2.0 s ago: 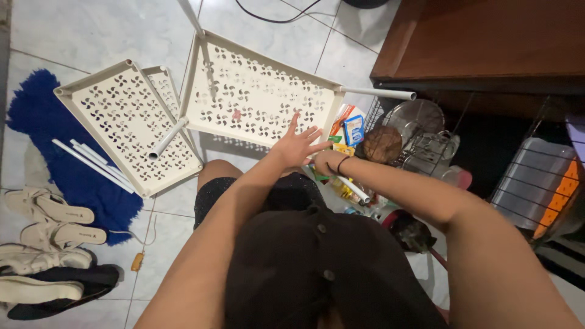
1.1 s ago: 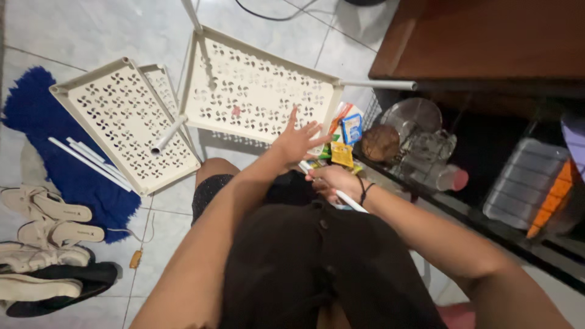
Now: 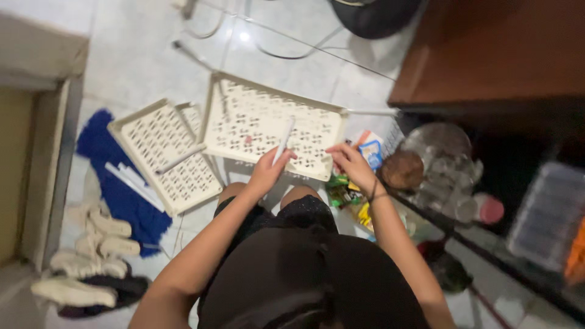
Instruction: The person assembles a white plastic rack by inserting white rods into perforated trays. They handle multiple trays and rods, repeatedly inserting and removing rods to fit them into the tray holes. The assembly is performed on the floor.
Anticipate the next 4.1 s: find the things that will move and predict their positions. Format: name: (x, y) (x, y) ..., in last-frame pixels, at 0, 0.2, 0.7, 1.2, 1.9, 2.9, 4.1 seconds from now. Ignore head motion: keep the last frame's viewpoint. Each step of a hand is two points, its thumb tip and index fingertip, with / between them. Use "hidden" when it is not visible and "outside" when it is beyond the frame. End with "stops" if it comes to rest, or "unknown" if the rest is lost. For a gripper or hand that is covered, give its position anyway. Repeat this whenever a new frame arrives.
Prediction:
white two-tier plastic rack: (272, 128) (272, 128) (272, 128) (272, 128) (272, 128) (247, 162) (251, 143)
white plastic rod: (282, 144) (235, 193) (94, 225) (104, 200) hidden hidden hidden
white plastic rod: (373, 112) (373, 112) (373, 112) (373, 112) (373, 112) (335, 175) (335, 226)
left hand: (281, 150)/(291, 154) (232, 181)/(248, 186) (98, 232)/(104, 226) (107, 206)/(102, 205) (184, 221)/(188, 217) (317, 182)/(320, 159) (304, 211)/(317, 191)
right hand: (330, 156)/(324, 154) (280, 183)/(276, 186) (169, 222)/(170, 227) (134, 205)/(134, 208) (206, 215)/(203, 217) (319, 169)/(319, 177) (311, 204)/(311, 210)

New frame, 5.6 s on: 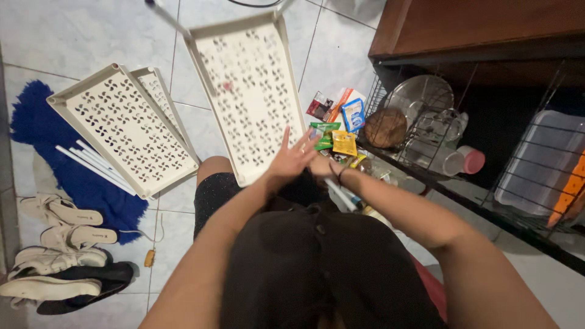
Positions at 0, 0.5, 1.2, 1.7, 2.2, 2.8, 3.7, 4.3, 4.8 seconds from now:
white two-tier plastic rack: (249, 99) (249, 38) (251, 32) (260, 24) (252, 27) (231, 17) (237, 5) (229, 5) (258, 9)
white plastic rod: (335, 187) (297, 130) (286, 119) (306, 120) (277, 102) (269, 119) (352, 162) (279, 114) (116, 175)
left hand: (308, 157)/(312, 150) (275, 115)/(287, 97) (275, 111)/(291, 98) (277, 108)/(285, 98) (269, 115)/(284, 81) (260, 117)/(269, 92) (262, 111)/(270, 87) (258, 110)/(257, 99) (145, 174)/(151, 168)
right hand: (302, 162)/(305, 166) (270, 114)/(275, 118) (289, 124)/(285, 123) (283, 113)/(284, 118) (283, 119)/(279, 100) (265, 123)/(273, 129) (351, 134)/(329, 144) (288, 81)/(278, 77) (139, 163)/(129, 154)

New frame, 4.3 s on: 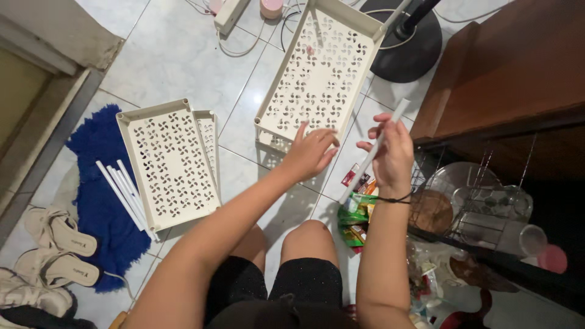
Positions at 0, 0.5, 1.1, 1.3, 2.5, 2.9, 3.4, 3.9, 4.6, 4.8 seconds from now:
white two-tier plastic rack: (317, 78) (340, 87) (340, 87) (340, 87) (285, 134) (283, 136) (252, 134) (262, 130) (269, 127) (271, 129)
white plastic rod: (375, 151) (178, 169) (97, 212) (92, 208) hidden hidden hidden hidden hidden hidden
white plastic rod: (395, 16) (395, 16) (395, 16) (395, 16) (395, 16) (395, 16) (395, 16) (366, 186) (375, 189) (378, 182)
left hand: (334, 155)/(336, 143) (186, 190)/(194, 187) (99, 214)/(90, 213) (98, 209)/(84, 206) (341, 127)/(345, 99) (374, 160)/(395, 139) (327, 183)/(351, 175) (341, 190)/(357, 171) (345, 191)/(359, 175) (345, 190)/(360, 175)
right hand: (390, 122)/(378, 119) (188, 175)/(182, 164) (105, 236)/(106, 222) (102, 225)/(109, 206) (269, 216)/(266, 209) (233, 196)/(233, 173) (333, 217)/(335, 205) (391, 191)/(378, 182) (394, 193)/(377, 181) (388, 188)/(370, 180)

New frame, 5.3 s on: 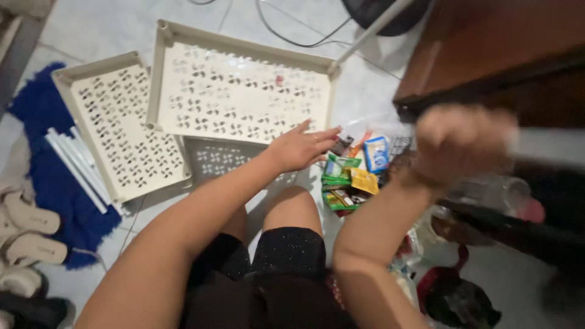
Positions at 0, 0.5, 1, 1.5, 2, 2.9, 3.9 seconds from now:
white two-tier plastic rack: (242, 94) (251, 125) (251, 125) (251, 125) (251, 125) (240, 131) (250, 123)
white plastic rod: (327, 129) (291, 110) (76, 224) (77, 208) hidden hidden hidden
white plastic rod: (373, 29) (373, 29) (373, 29) (373, 29) (373, 29) (374, 88) (374, 95)
left hand: (325, 162)/(335, 146) (253, 148)/(267, 141) (88, 232)/(84, 231) (90, 217)/(73, 215) (189, 116)/(179, 88) (336, 121)/(336, 93) (339, 125)/(337, 101)
right hand: (490, 124)/(436, 136) (279, 116)/(262, 108) (107, 243)/(104, 222) (168, 224)/(164, 218) (368, 112)/(383, 96) (412, 74)/(379, 85) (408, 87)/(376, 100)

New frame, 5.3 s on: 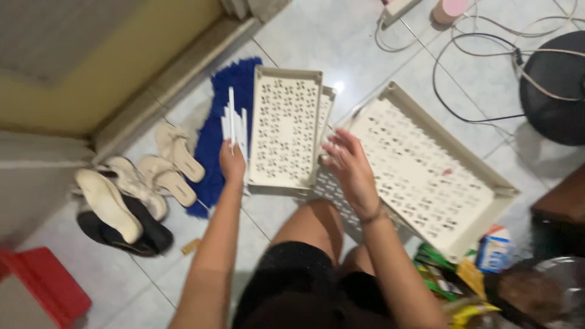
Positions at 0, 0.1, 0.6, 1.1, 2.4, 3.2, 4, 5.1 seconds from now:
white two-tier plastic rack: (420, 175) (420, 175) (420, 175) (460, 170) (474, 183) (478, 179) (475, 187) outside
left hand: (240, 140)/(236, 134) (235, 145)/(229, 139) (237, 136)/(229, 128) (356, 153)/(365, 143) (400, 124)/(400, 119) (389, 113)/(385, 103) (539, 207)/(532, 191) (504, 220)/(511, 210)
right hand: (345, 147)/(339, 129) (341, 161)/(337, 146) (359, 181)/(356, 174) (409, 182)/(411, 176) (451, 133)/(467, 105) (538, 195)/(521, 193) (521, 207)/(511, 206) outside

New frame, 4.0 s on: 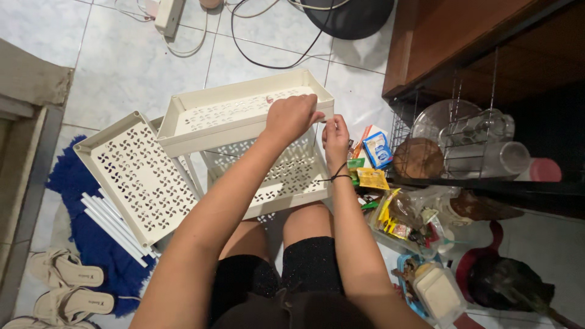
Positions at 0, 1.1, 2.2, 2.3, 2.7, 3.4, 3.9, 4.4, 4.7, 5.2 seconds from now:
white two-tier plastic rack: (254, 142) (286, 113) (228, 159) (226, 158) (219, 146) (218, 137) (231, 136) (245, 132) (238, 132) (230, 134)
left hand: (322, 115)/(309, 109) (277, 150)/(269, 142) (281, 116)/(260, 121) (283, 117)/(259, 123) (285, 123)/(261, 126) (263, 164)/(242, 166) (212, 192)/(207, 186) (184, 136)/(173, 137) (228, 122)/(213, 126) (312, 119)/(300, 113)
right hand: (330, 120)/(326, 124) (354, 91)/(360, 70) (282, 128)/(283, 132) (283, 129)/(284, 134) (285, 135)/(280, 137) (316, 108)/(320, 100) (326, 96)/(320, 87) (338, 108)/(328, 114) (323, 119)/(314, 126) (314, 125)/(308, 128)

